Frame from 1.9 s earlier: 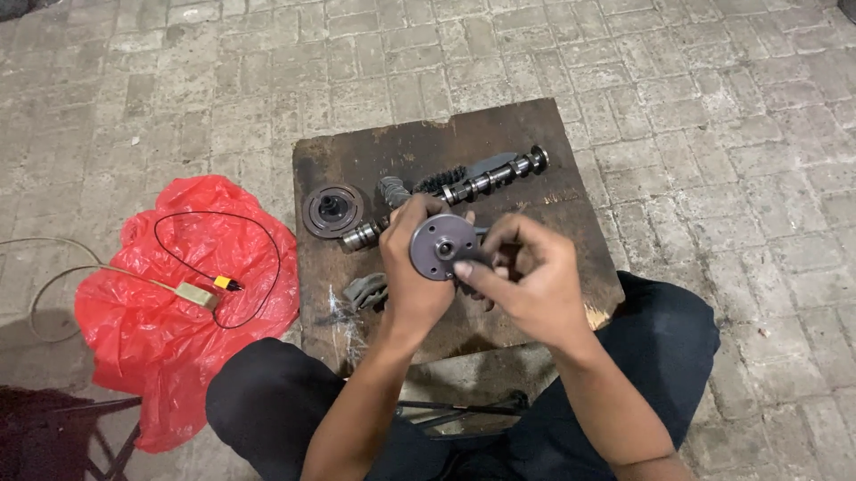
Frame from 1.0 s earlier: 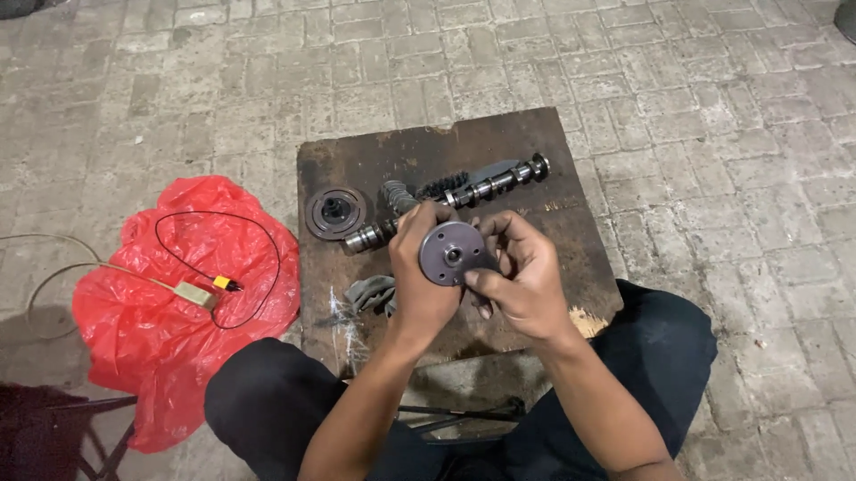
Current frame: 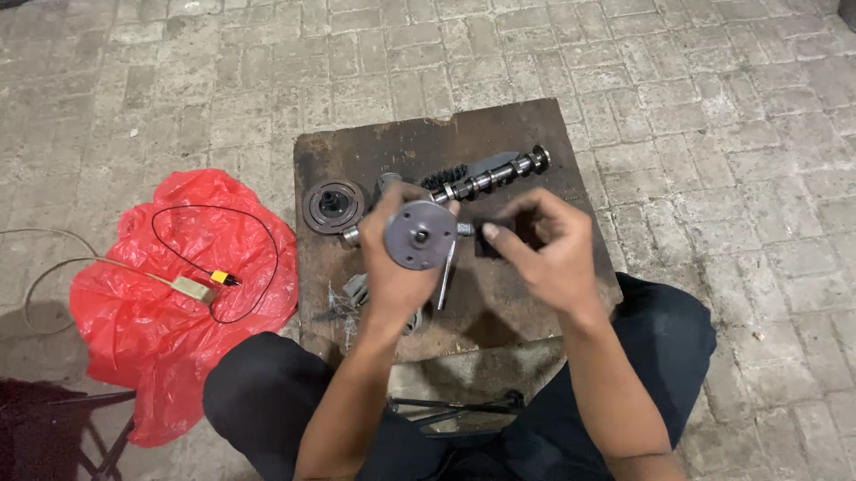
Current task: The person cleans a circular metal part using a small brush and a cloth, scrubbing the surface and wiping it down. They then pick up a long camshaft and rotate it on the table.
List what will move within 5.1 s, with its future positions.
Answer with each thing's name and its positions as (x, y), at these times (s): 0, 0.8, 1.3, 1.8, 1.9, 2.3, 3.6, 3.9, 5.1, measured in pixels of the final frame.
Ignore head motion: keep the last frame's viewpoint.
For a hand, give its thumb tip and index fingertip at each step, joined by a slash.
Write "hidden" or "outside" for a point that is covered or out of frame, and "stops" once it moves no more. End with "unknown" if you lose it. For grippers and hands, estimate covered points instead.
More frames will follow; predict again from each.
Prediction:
camshaft with round metal flange: (419, 234) (415, 231) (422, 233) (415, 232) (415, 232) (417, 233) (439, 243) (457, 248) (471, 254)
small dark abrasive cloth: (492, 238) (454, 266) (522, 266) (480, 249) (489, 251) (500, 238) (510, 320) (505, 325) (514, 326)
small silver-handled brush: (445, 274) (506, 243) (543, 225) (493, 219) (496, 219) (506, 215) (554, 295) (544, 297) (557, 305)
left hand: (457, 207)/(435, 209) (450, 200)/(428, 211) (455, 202)/(434, 214) (450, 200)/(427, 214) (451, 201)/(430, 211) (455, 206)/(432, 211) (471, 213)/(450, 224) (493, 226)/(472, 228) (496, 247)/(486, 235)
right hand: (486, 230)/(494, 219) (452, 262)/(449, 256) (515, 236)/(520, 227) (475, 234)/(470, 229) (468, 224)/(467, 227) (498, 214)/(490, 210) (503, 273)/(519, 281) (496, 270)/(509, 282) (503, 279)/(528, 293)

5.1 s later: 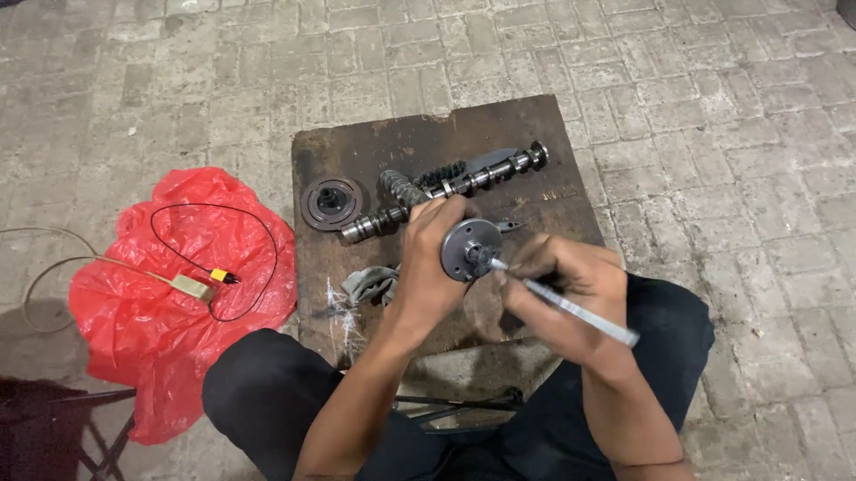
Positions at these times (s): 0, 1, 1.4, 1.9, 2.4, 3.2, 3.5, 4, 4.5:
camshaft with round metal flange: (468, 249) (421, 237) (444, 243) (451, 242) (450, 241) (437, 238) (440, 238) (452, 243) (449, 242)
small dark abrasive cloth: (511, 321) (489, 255) (477, 249) (485, 267) (479, 259) (464, 261) (474, 256) (481, 251) (483, 252)
small silver-handled brush: (555, 299) (443, 276) hidden hidden hidden hidden hidden hidden hidden
left hand: (494, 241)/(484, 229) (459, 217)/(435, 221) (484, 222)/(457, 226) (489, 233)/(469, 224) (481, 231)/(464, 223) (470, 209)/(448, 214) (474, 211)/(450, 221) (487, 218)/(464, 224) (492, 223)/(462, 225)
right hand: (500, 273)/(525, 287) (485, 243)/(485, 220) (493, 263)/(501, 265) (456, 254)/(456, 248) (465, 256)/(467, 251) (448, 268)/(465, 235) (457, 260)/(467, 238) (491, 248)/(509, 246) (485, 252)/(480, 250)

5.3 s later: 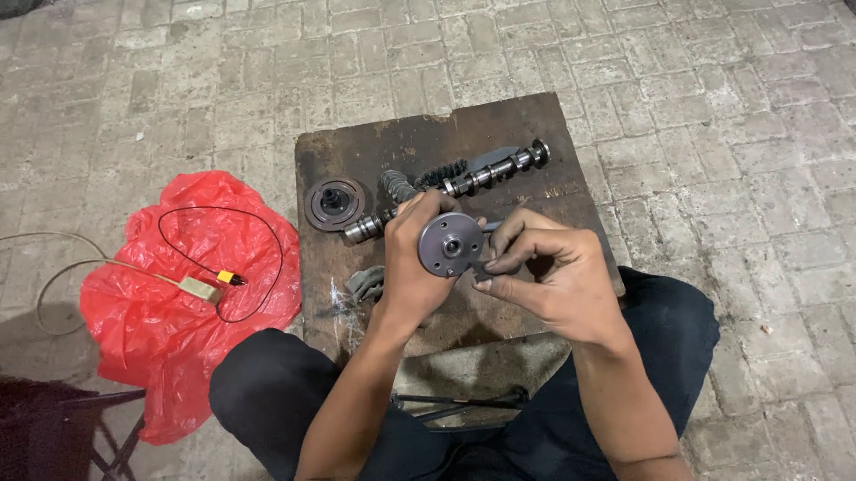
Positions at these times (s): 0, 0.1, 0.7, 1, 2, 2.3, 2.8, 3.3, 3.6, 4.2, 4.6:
camshaft with round metal flange: (449, 243) (448, 243) (451, 243) (451, 243) (449, 244) (449, 244) (453, 245) (457, 248) (456, 247) (410, 238) (426, 244)
small dark abrasive cloth: (483, 269) (483, 268) (492, 268) (494, 268) (480, 274) (488, 262) (477, 259) (490, 264) (488, 267) (499, 243) (476, 242)
left hand: (483, 219)/(460, 225) (485, 220)/(461, 226) (480, 223)/(463, 227) (482, 229)/(462, 226) (482, 228)/(460, 226) (479, 229)/(462, 225) (490, 232)/(466, 225) (503, 265)/(475, 227) (496, 236)/(468, 226) (460, 229)/(437, 223) (469, 241)/(465, 222)
right hand: (477, 285)/(492, 276) (475, 278)/(489, 272) (480, 270)/(478, 266) (486, 283)/(478, 270) (476, 285)/(473, 278) (481, 270)/(480, 264) (476, 262)/(471, 256) (479, 258)/(466, 251) (471, 272)/(472, 259) (502, 198)/(504, 266) (480, 205)/(481, 261)

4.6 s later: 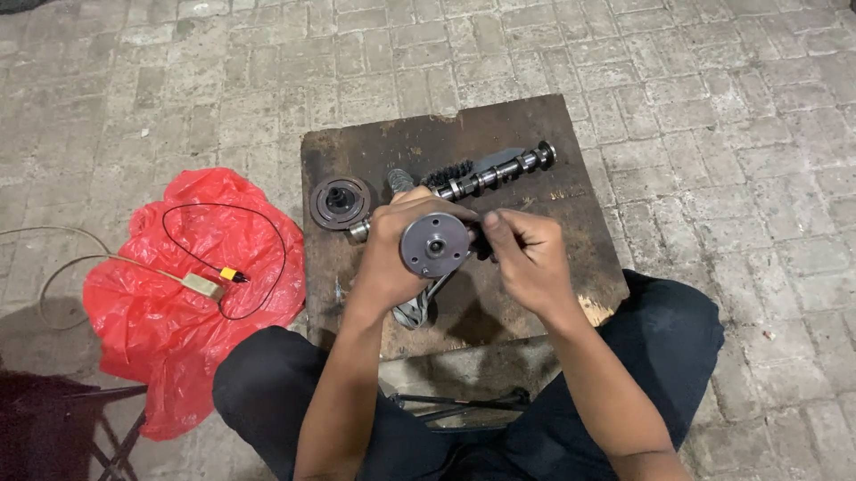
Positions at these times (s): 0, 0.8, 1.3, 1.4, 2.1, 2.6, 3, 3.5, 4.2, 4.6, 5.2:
camshaft with round metal flange: (433, 243) (432, 249) (433, 255) (434, 257) (436, 257) (440, 258) (445, 253) (459, 256) (461, 246) (456, 249) (458, 242)
small dark abrasive cloth: (483, 242) (495, 248) (488, 246) (491, 248) (488, 250) (494, 244) (505, 255) (474, 280) (459, 275) (461, 267) (466, 262)
left hand: (476, 241)/(472, 221) (477, 247)/(476, 222) (479, 257)/(478, 236) (478, 261)/(477, 240) (476, 265)/(477, 243) (479, 264)/(477, 247) (485, 263)/(479, 223) (502, 275)/(491, 224) (487, 255)/(487, 223) (482, 254)/(480, 226) (483, 246)/(481, 224)
right hand: (488, 205)/(488, 261) (481, 237)/(493, 261) (469, 259)/(487, 257) (474, 264)/(490, 260) (485, 245)/(489, 267) (487, 253)/(482, 237) (501, 256)/(493, 248) (470, 271)/(461, 266) (466, 277)/(461, 268) (476, 259)/(472, 252) (484, 262)/(485, 256)

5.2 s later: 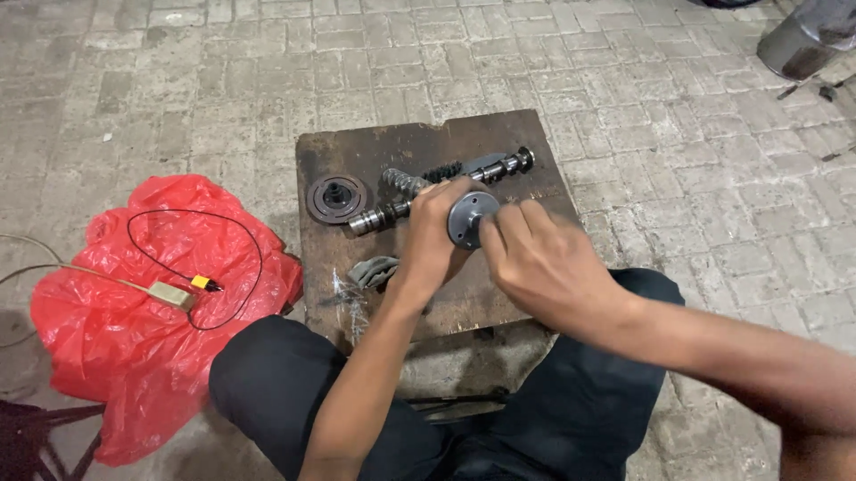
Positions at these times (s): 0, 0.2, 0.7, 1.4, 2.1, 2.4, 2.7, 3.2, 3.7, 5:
camshaft with round metal flange: (469, 218) (470, 218) (475, 220) (476, 226) (480, 223) (481, 225) (479, 224) (475, 223) (481, 228) (489, 230)
small dark abrasive cloth: (486, 228) (487, 226) (490, 224) (495, 228) (501, 232) (507, 232) (512, 232) hidden hidden hidden
left hand: (492, 222)/(492, 201) (495, 218)/(495, 201) (500, 221)/(500, 207) (512, 226)/(500, 208) (523, 230)/(500, 205) (513, 230)/(506, 206) (505, 227)/(503, 208) (502, 227)/(496, 207) (513, 231)/(509, 212) (520, 227)/(508, 216)
right hand: (501, 228)/(500, 225) (502, 224)/(515, 237) (496, 211)/(501, 214) (504, 230)/(518, 230) (513, 233)/(507, 230) (501, 240)/(503, 233) (496, 235)/(502, 232) (509, 235)/(498, 229) (521, 224)/(536, 233) (526, 232)/(534, 234)

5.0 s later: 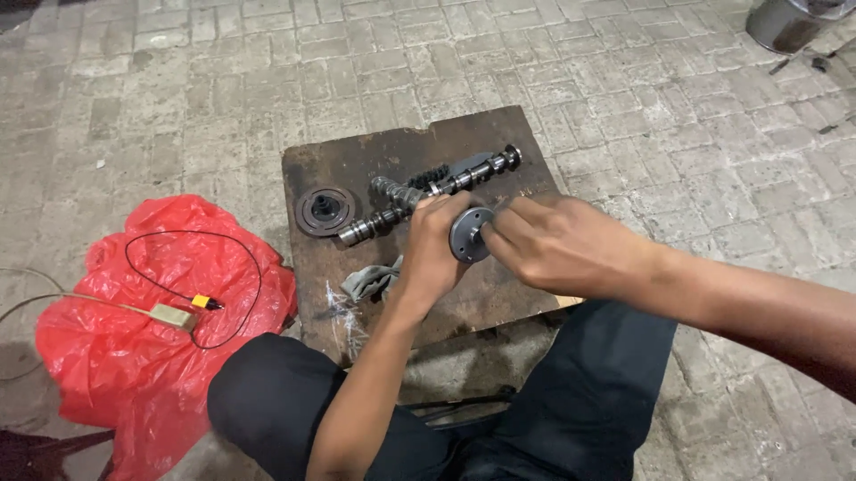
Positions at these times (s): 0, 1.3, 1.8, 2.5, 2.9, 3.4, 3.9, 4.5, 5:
camshaft with round metal flange: (469, 232) (469, 225) (468, 224) (467, 227) (465, 228) (460, 227) (480, 230) (489, 248) (481, 256)
small dark abrasive cloth: hidden hidden (491, 223) (491, 231) (492, 235) hidden hidden (510, 257) (528, 287)
left hand: (500, 227)/(487, 217) (496, 223)/(485, 210) (493, 233)/(491, 207) (491, 235)/(492, 214) (495, 228)/(486, 210) (485, 229)/(489, 207) (499, 243)/(502, 225) (509, 255)/(507, 236) (498, 268)/(498, 246)
right hand: (505, 232)/(514, 234) (502, 234)/(501, 236) (490, 239)/(498, 241) (496, 239)/(500, 233) (480, 243)/(493, 244) (473, 244)/(495, 239) (504, 252)/(506, 249) (513, 255)/(517, 268) (502, 278)/(509, 294)

